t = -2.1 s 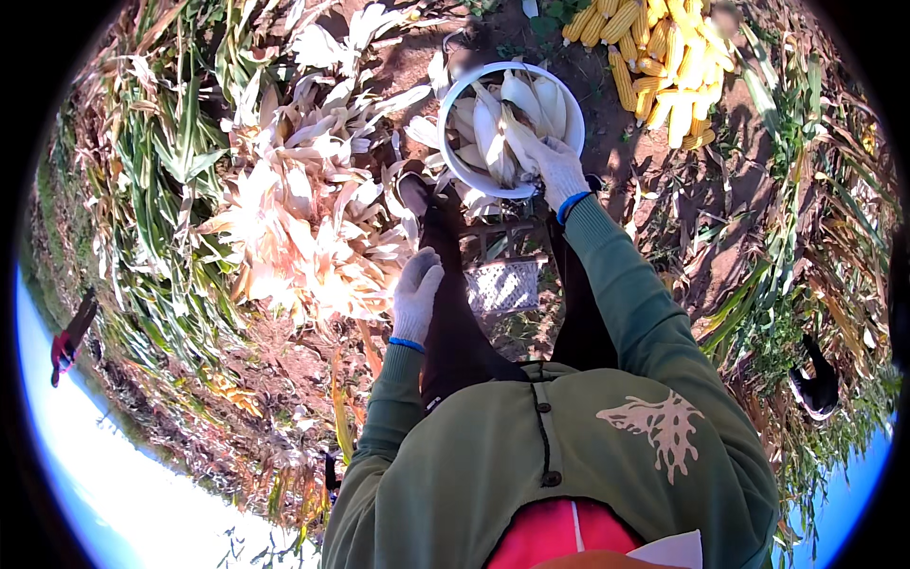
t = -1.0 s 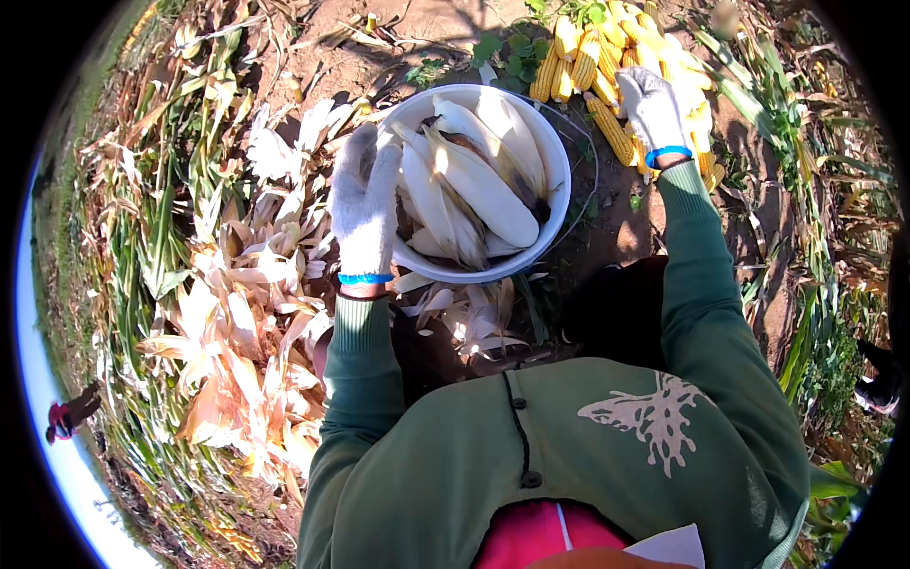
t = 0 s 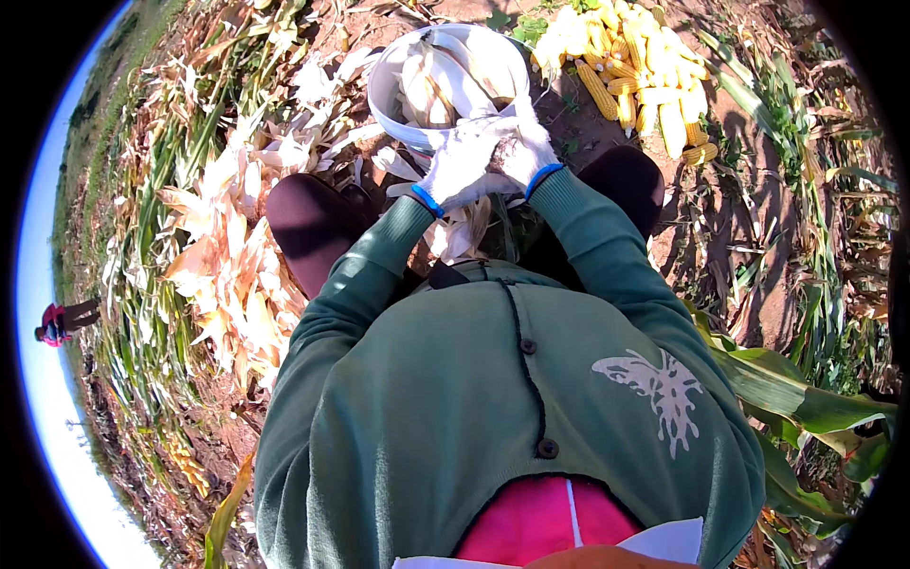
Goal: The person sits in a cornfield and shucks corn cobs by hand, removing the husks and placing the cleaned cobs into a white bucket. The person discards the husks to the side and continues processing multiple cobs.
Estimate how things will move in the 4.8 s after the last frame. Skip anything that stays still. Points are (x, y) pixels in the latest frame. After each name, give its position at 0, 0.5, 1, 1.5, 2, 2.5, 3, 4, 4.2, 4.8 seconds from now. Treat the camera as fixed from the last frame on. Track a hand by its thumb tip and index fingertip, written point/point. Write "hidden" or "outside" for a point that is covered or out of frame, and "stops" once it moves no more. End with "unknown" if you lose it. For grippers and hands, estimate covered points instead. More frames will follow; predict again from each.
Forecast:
left hand: (518, 181)/(517, 126) (439, 167)/(441, 161) (468, 186)/(457, 178) (453, 204)/(454, 202) (488, 216)/(493, 197) (463, 227)/(467, 212) (461, 246)/(464, 237) (453, 186)/(449, 180) (473, 190)/(463, 184) (464, 189)/(463, 179)
right hand: (532, 97)/(480, 116) (517, 131)/(472, 151) (514, 138)/(477, 157) (521, 141)/(481, 158) (511, 144)/(477, 164) (500, 147)/(474, 178) (538, 137)/(498, 151) (531, 136)/(495, 149) (530, 138)/(495, 153) (488, 143)/(497, 149)

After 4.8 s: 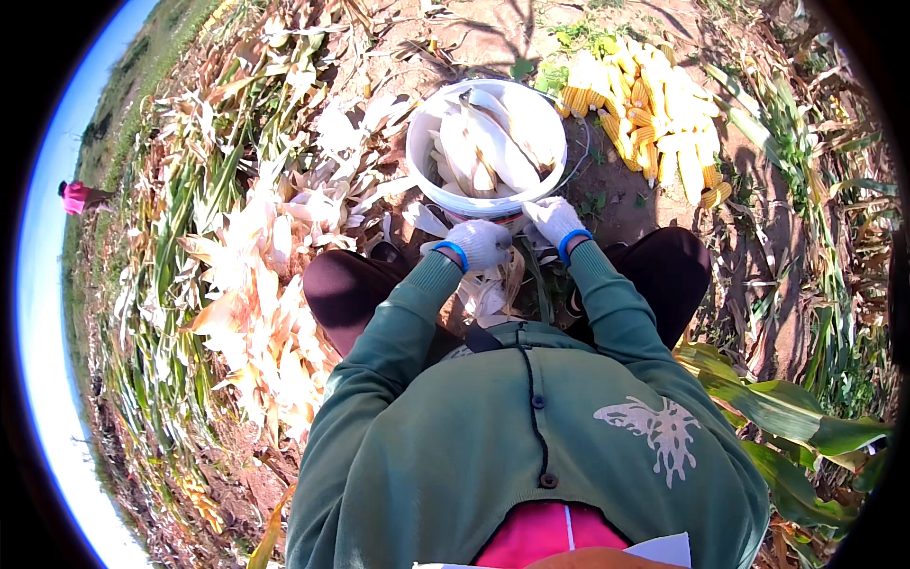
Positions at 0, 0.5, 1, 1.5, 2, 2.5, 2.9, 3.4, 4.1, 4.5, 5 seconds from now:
ear of corn: (502, 149) (502, 149) (502, 149) (502, 149) (496, 121) (493, 99) (504, 179) (508, 175) (519, 168) (563, 152) (594, 140)
pale corn husk leaves: hidden hidden hidden hidden hidden hidden hidden hidden (478, 146) (492, 170) (513, 200)
left hand: (505, 255)/(503, 245) (424, 153)/(390, 158) (427, 181)/(425, 187) (443, 171)/(433, 190) (450, 168)/(453, 174) (474, 194)/(469, 185) (474, 150)/(491, 148) (487, 145)/(490, 137) (485, 153)/(493, 149) (459, 152)/(465, 149) (516, 189)/(482, 152)
right hand: (525, 207)/(532, 211) (559, 155)/(586, 164) (546, 160)/(557, 169) (550, 118)/(563, 127) (511, 130)/(515, 121) (495, 130)/(504, 111) (525, 171)/(501, 177) (508, 195)/(512, 179) (542, 159)/(514, 169) (563, 145)/(552, 146) (588, 132)/(590, 135)

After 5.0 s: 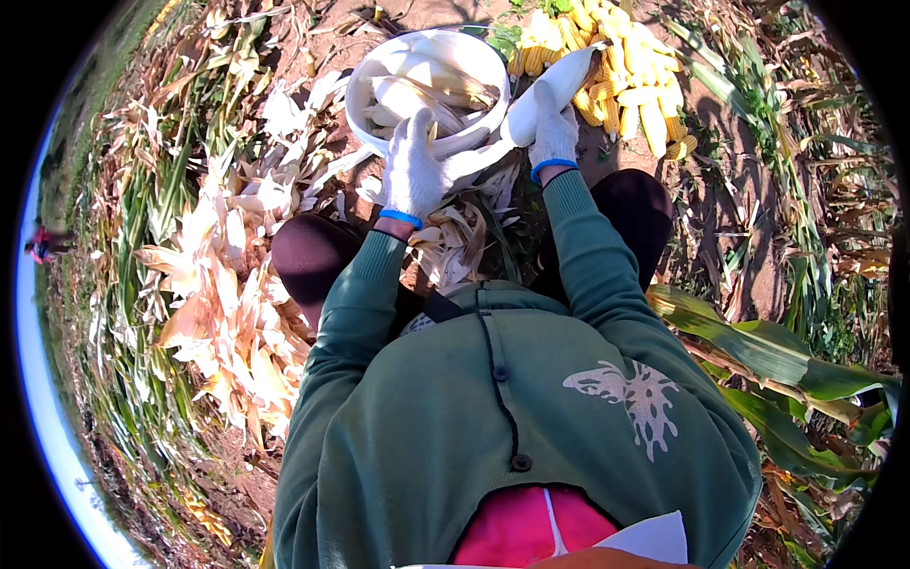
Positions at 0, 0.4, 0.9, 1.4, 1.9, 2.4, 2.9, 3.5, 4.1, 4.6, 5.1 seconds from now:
ear of corn: (549, 94) (528, 109) (565, 111) (531, 101) (461, 94) (439, 112) (460, 124) (442, 122) (488, 111) (505, 103) (510, 104)
pale corn husk leaves: (466, 162) (481, 159) (460, 134) (218, 308) hidden hidden hidden hidden hidden hidden hidden
pale corn husk leaves: hidden hidden hidden hidden hidden hidden (400, 85) (380, 99) (432, 146) (461, 169) (480, 162)
left hand: (469, 150)/(429, 116) (497, 178)/(489, 160) (454, 133)/(451, 126) (251, 330)/(222, 317) (462, 128)/(462, 117) (439, 112)/(439, 108) (416, 108)/(424, 118) (393, 98)/(412, 105) (405, 126)/(421, 123) (488, 175)/(491, 157) (499, 169)/(505, 168)
right hand: (542, 85)/(545, 89) (524, 99)/(513, 102) (547, 102)/(560, 112) (510, 103)/(516, 104) (474, 128)/(461, 128) (454, 136)/(445, 127) (478, 119)/(455, 124) (455, 149)/(450, 131) (500, 104)/(466, 108) (499, 122)/(497, 109) (510, 105)/(516, 95)

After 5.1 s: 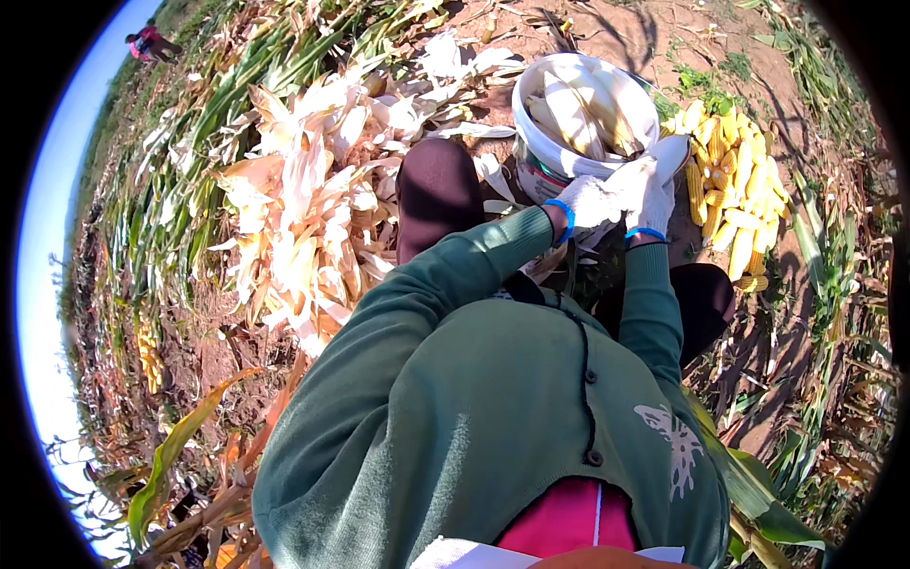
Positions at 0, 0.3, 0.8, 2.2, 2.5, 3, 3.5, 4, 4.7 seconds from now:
ear of corn: (651, 166) (693, 178) (667, 167) (585, 144) (583, 154) (604, 166) (655, 179) (661, 170) (699, 210)
pale corn husk leaves: (607, 196) (517, 86) (228, 248) hidden hidden hidden hidden hidden hidden
pale corn husk leaves: hidden hidden hidden hidden hidden (565, 126) (580, 180) (596, 208) (610, 218)
left hand: (620, 210)/(623, 214) (531, 116)/(532, 135) (258, 246)/(228, 254) (581, 148)/(593, 148) (565, 128)/(586, 130) (553, 138)/(570, 136) (559, 144)/(578, 155) (604, 223)/(595, 219) (621, 223)/(614, 231)
right hand: (654, 167)/(660, 162) (678, 169)/(689, 175) (657, 163)/(667, 162) (580, 188)/(592, 165) (571, 196)/(590, 166) (600, 177)/(595, 166) (639, 168)/(637, 173) (645, 164)/(651, 167) (683, 188)/(693, 204)

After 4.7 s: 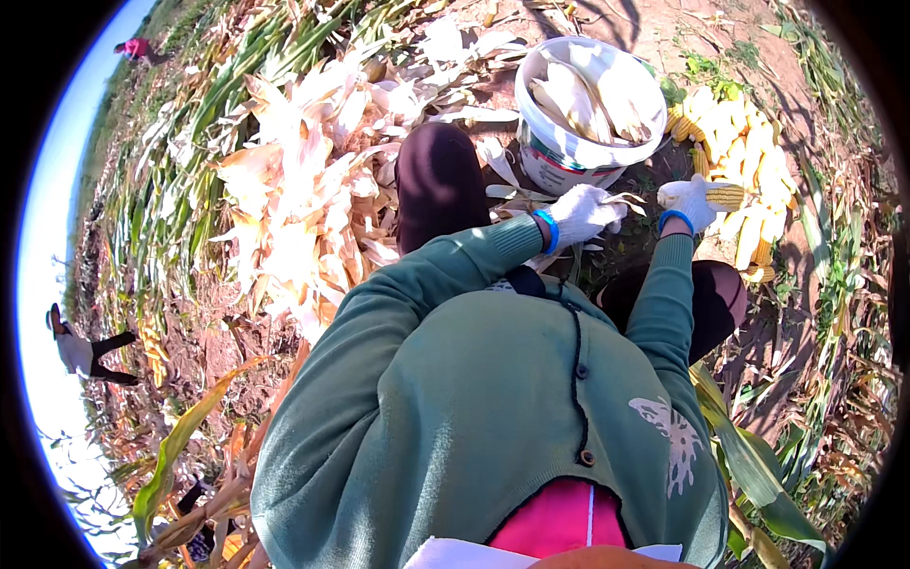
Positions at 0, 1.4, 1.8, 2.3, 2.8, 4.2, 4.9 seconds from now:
ear of corn: (705, 196) (627, 145) (602, 132) (598, 138) (604, 138) (678, 173) (645, 167)
left hand: (626, 209)/(619, 217) (629, 93)/(631, 104) (588, 96)/(598, 99) (574, 90)/(578, 95) (586, 98)/(605, 103) (572, 134)/(587, 148) (602, 213)/(614, 203)
right hand: (689, 174)/(699, 190) (650, 142)/(636, 132) (600, 158)/(589, 151) (601, 169)/(587, 154) (615, 170)/(589, 161) (684, 162)/(670, 157) (658, 159)/(641, 150)

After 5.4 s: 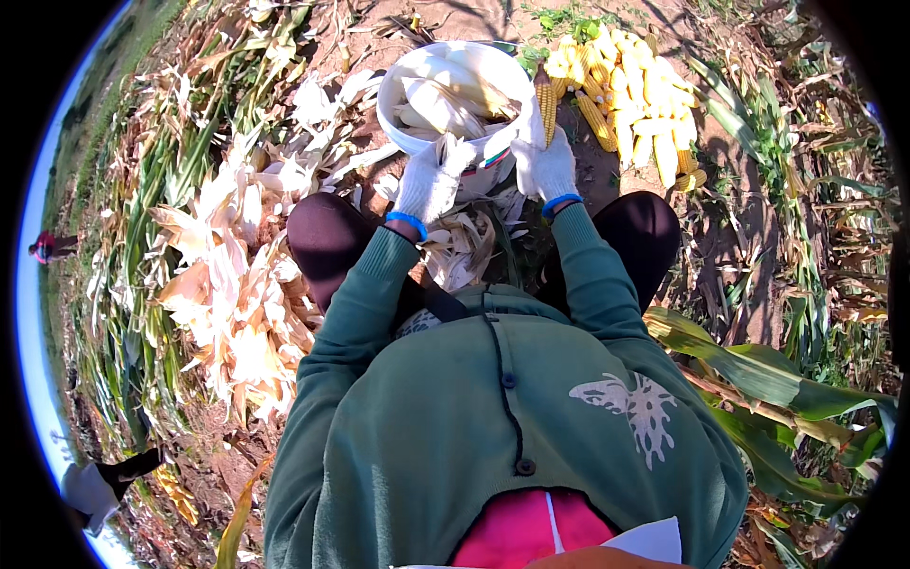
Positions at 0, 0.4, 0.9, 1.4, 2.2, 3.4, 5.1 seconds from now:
ear of corn: (540, 121) (464, 146) (490, 134) (544, 135) (550, 128) (563, 160) (705, 172)
pale corn husk leaves: (476, 152) (435, 169) (452, 159) (490, 200) (485, 212) (197, 180) hidden
left hand: (468, 157)/(467, 152) (436, 111)/(444, 118) (419, 121)/(433, 127) (496, 201)/(496, 191) (516, 191)/(516, 184) (212, 155)/(204, 154) (436, 124)/(439, 106)
right hand: (514, 143)/(536, 130) (463, 188)/(472, 155) (490, 150)/(475, 142) (554, 121)/(538, 128) (530, 124)/(540, 121) (555, 142)/(554, 152) (694, 168)/(697, 180)

